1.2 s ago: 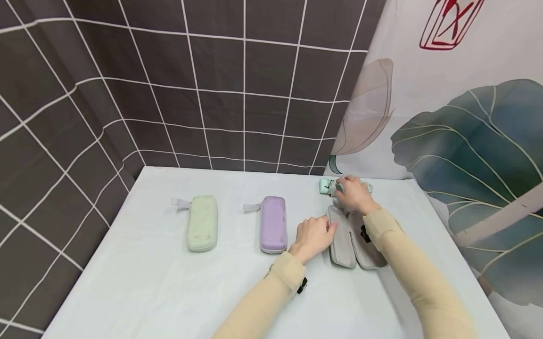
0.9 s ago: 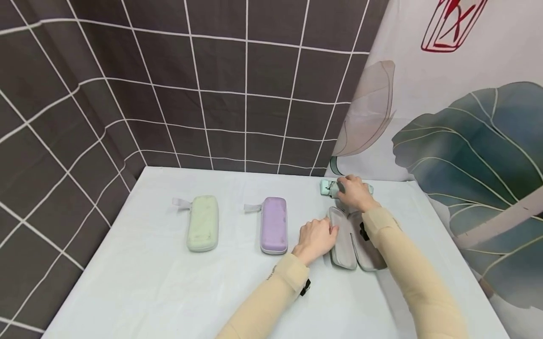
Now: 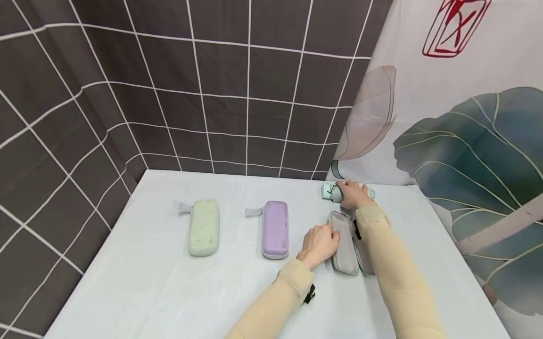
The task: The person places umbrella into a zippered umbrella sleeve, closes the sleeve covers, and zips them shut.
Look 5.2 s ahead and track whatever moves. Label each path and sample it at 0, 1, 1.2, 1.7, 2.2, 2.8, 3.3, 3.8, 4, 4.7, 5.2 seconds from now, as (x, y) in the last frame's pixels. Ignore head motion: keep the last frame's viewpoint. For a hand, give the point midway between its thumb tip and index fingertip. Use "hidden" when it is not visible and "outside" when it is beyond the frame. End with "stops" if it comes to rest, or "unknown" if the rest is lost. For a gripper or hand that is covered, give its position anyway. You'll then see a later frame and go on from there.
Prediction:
mint green folded umbrella: (349, 192) (347, 192) (349, 194) (360, 201) (365, 221) (373, 235) (372, 242) (372, 245) stops
right hand: (344, 193) (348, 190) (349, 190) (362, 195) (368, 211) (377, 224) (378, 230) (376, 235) (376, 235) (375, 236) (380, 231)

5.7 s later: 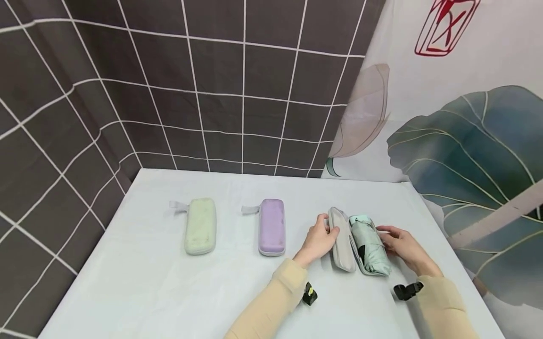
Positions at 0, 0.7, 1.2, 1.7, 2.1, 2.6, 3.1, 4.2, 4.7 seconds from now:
left hand: (338, 222) (341, 221) (346, 219) (351, 221) (354, 222) (359, 222) (364, 222) (372, 224) (377, 226)

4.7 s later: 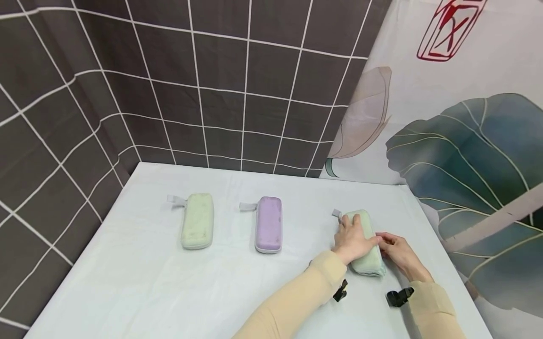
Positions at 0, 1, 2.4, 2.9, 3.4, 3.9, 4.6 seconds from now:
left hand: (374, 227) (374, 235) (364, 225) (349, 219) (349, 232) (344, 238) (346, 241)

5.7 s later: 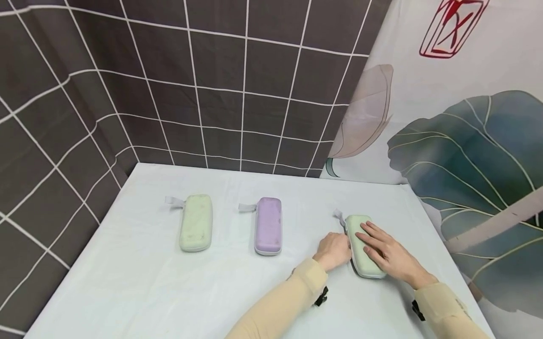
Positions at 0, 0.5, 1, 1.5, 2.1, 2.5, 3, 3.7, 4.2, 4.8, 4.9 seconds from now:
light green zippered umbrella case: (366, 247) (364, 247) (363, 247) (365, 247) (364, 247) (357, 244) (351, 241) (350, 238) stops
left hand: (350, 253) (351, 259) (351, 264) (354, 266) (349, 262) (334, 252) (326, 248) (322, 244) stops
right hand: (365, 243) (365, 241) (365, 240) (367, 242) (373, 249) (365, 248) (359, 248) (351, 243) (349, 243) stops

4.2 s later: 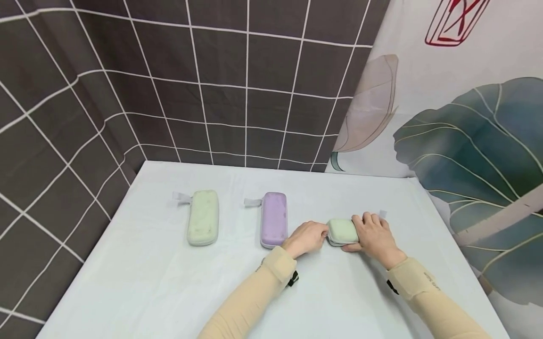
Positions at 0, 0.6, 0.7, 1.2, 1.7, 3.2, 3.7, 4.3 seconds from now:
left hand: (327, 238) (325, 239) (324, 239) (325, 240) (324, 241) (335, 242) stops

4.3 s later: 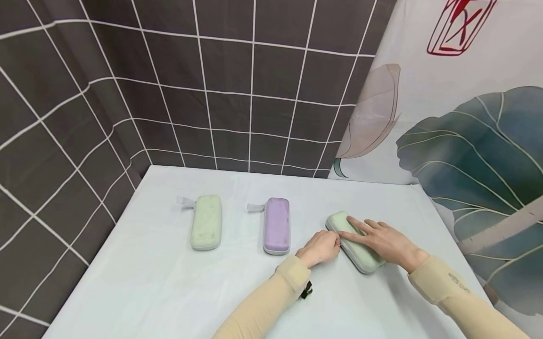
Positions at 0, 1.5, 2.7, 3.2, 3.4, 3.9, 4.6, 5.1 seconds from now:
light green zippered umbrella case: (355, 243) (351, 243) (344, 242) (342, 240) (341, 240) (341, 237) (340, 234) (338, 232)
left hand: (339, 249) (336, 243) (321, 240) (315, 239) (315, 238) (313, 236) (311, 235) (311, 228)
right hand: (364, 238) (359, 244) (355, 243) (353, 243) (353, 244) (351, 242) (344, 239) (341, 234)

